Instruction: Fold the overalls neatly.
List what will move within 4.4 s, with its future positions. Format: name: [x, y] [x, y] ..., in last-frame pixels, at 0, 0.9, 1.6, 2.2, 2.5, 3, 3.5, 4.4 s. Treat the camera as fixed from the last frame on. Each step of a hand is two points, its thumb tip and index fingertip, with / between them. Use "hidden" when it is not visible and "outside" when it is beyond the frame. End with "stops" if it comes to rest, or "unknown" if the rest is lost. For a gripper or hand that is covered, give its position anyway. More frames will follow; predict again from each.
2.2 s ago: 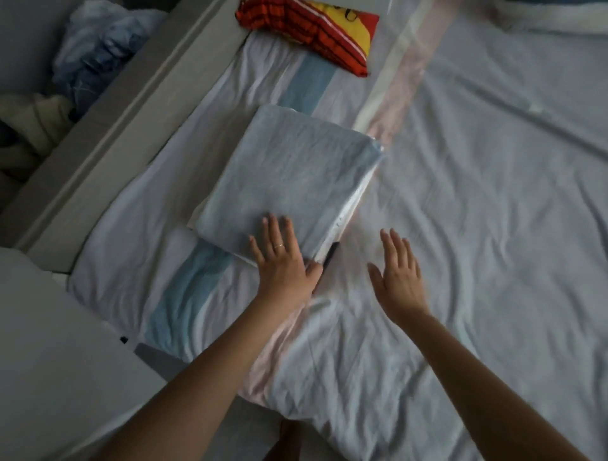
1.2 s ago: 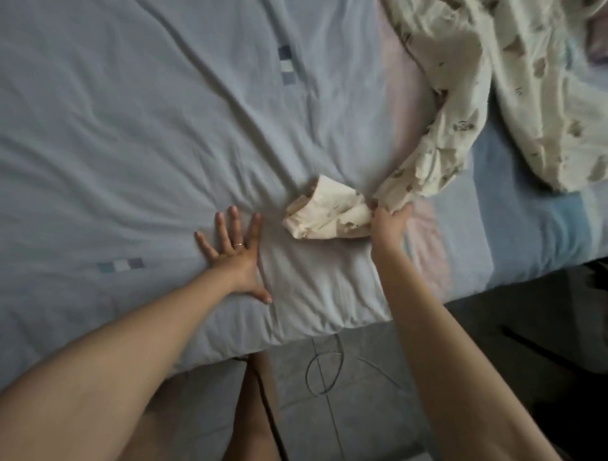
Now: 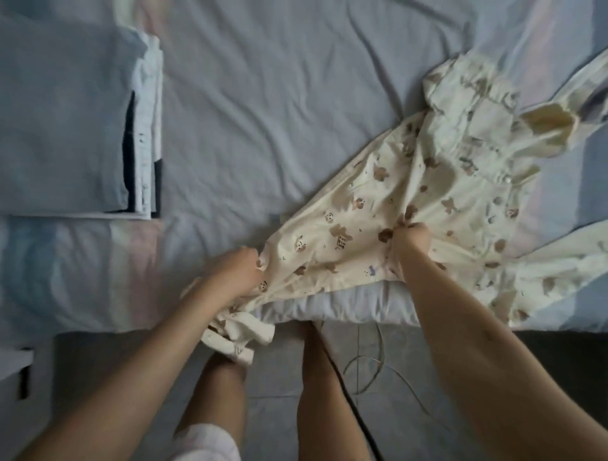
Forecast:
cream dog-print overalls: [432, 200] [375, 229] [455, 124] hidden hidden hidden [258, 323] hidden
left hand: [258, 267]/[255, 265] [340, 219]/[331, 206] unknown
right hand: [396, 225]/[401, 229] [407, 229]/[425, 221] unknown

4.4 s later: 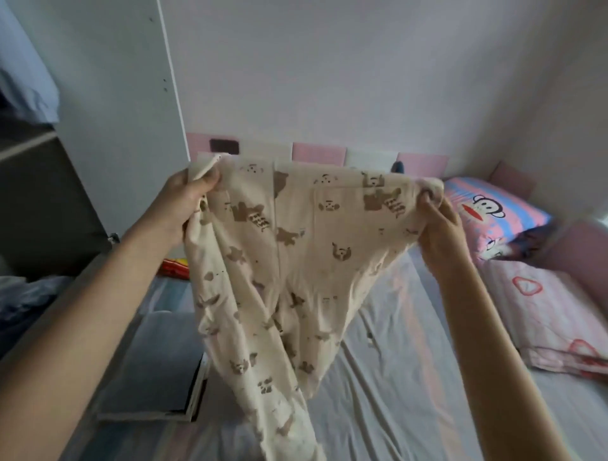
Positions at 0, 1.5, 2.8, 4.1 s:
cream dog-print overalls: [285, 271] [321, 254] [316, 405] [325, 333]
left hand: [218, 171]/[224, 174] [262, 188]/[261, 156] [258, 331]/[260, 323] [248, 387]/[259, 388]
right hand: [417, 193]/[409, 192] [452, 173]/[446, 164] [415, 361]/[421, 363] [374, 431]/[379, 427]

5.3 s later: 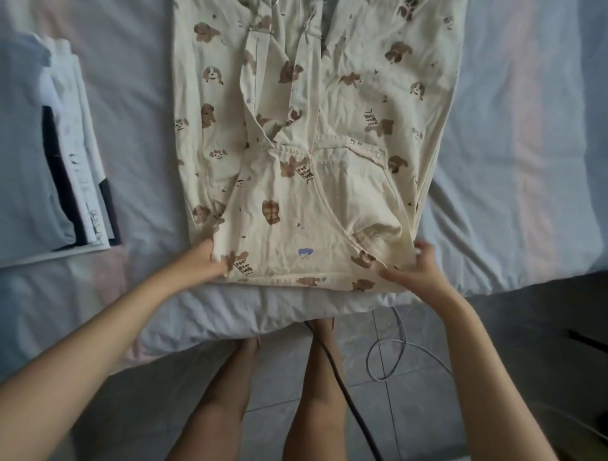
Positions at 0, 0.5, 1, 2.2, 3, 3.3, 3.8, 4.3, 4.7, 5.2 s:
cream dog-print overalls: [309, 133] [311, 131] [302, 143] [300, 179] [294, 179] [289, 184] [293, 185] [296, 180] [295, 181] [293, 149]
left hand: [234, 269]/[232, 253] [246, 239]/[251, 230] [260, 231]/[265, 228] [207, 284]/[204, 279] [189, 265]/[186, 259] [173, 279]/[170, 277] [247, 327]/[224, 294] [243, 251]/[243, 225] [267, 257]/[263, 241] [280, 192]/[240, 166]
right hand: [381, 269]/[404, 245] [309, 220]/[303, 210] [326, 276]/[325, 263] [375, 314]/[373, 299] [346, 264]/[350, 252] [342, 248]/[343, 240] [270, 308]/[283, 284] [320, 251]/[320, 241] [296, 255]/[308, 242] [298, 196]/[283, 189]

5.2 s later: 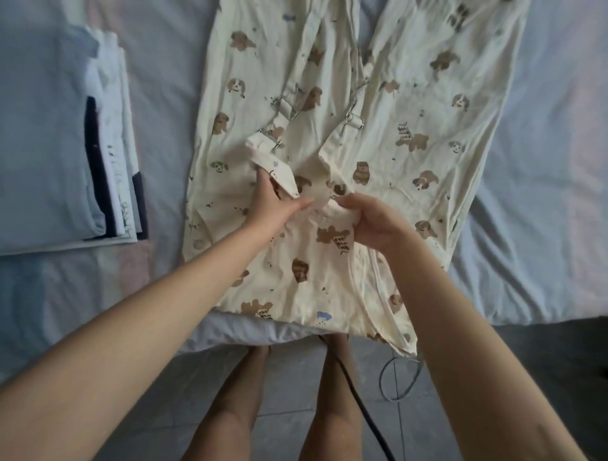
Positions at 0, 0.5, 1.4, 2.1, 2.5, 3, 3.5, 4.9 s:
cream dog-print overalls: [333, 152] [337, 151] [352, 105] [346, 114] [347, 109] [343, 136] [332, 174] [335, 175]
left hand: [314, 196]/[274, 166] [283, 145]/[251, 125] [306, 17]/outside [302, 3]/outside [310, 11]/outside [320, 164]/[335, 147] [216, 300]/[219, 277] [221, 287]/[188, 269]
right hand: [334, 202]/[318, 193] [405, 138]/[403, 140] [503, 17]/[480, 28] outside/[458, 14] [442, 18]/outside [318, 279]/[303, 244] [370, 292]/[380, 283] [405, 334]/[420, 312]

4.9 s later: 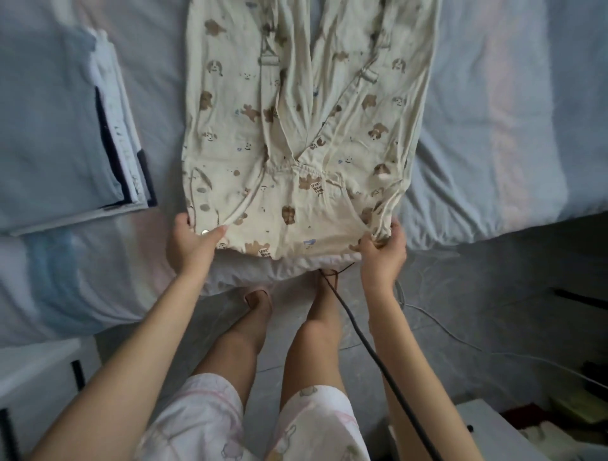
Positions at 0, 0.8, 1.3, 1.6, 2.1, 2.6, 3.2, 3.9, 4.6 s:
cream dog-print overalls: [302, 119] hidden hidden hidden hidden hidden hidden [326, 84] [313, 55]

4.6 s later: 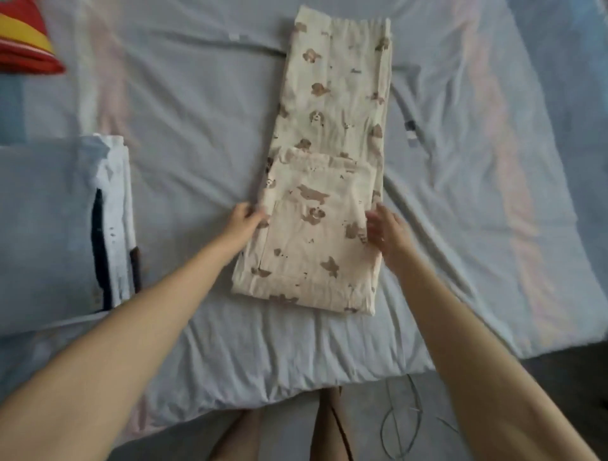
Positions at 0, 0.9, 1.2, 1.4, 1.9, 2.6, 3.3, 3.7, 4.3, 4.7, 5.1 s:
cream dog-print overalls: [321, 176] [320, 204] [320, 204] [320, 211] [320, 211] [310, 319] [314, 238] [315, 229] [315, 231] [262, 272] outside
left hand: [263, 212]/[261, 212] [256, 279]/[253, 276] [258, 283]/[237, 283] [285, 317]/[287, 257] [248, 284]/[268, 265] [223, 404]/[218, 392] [274, 264]/[266, 249] [272, 247]/[258, 243] [280, 266]/[267, 269] [167, 297]/[178, 273] outside
right hand: [375, 203]/[365, 214] [356, 283]/[363, 283] [361, 290]/[377, 270] [300, 295]/[310, 260] [359, 308]/[348, 277] [425, 415]/[407, 404] [355, 247]/[361, 231] [358, 228]/[362, 224] [345, 250]/[357, 240] [310, 255]/[301, 248] [33, 187]/[37, 170]

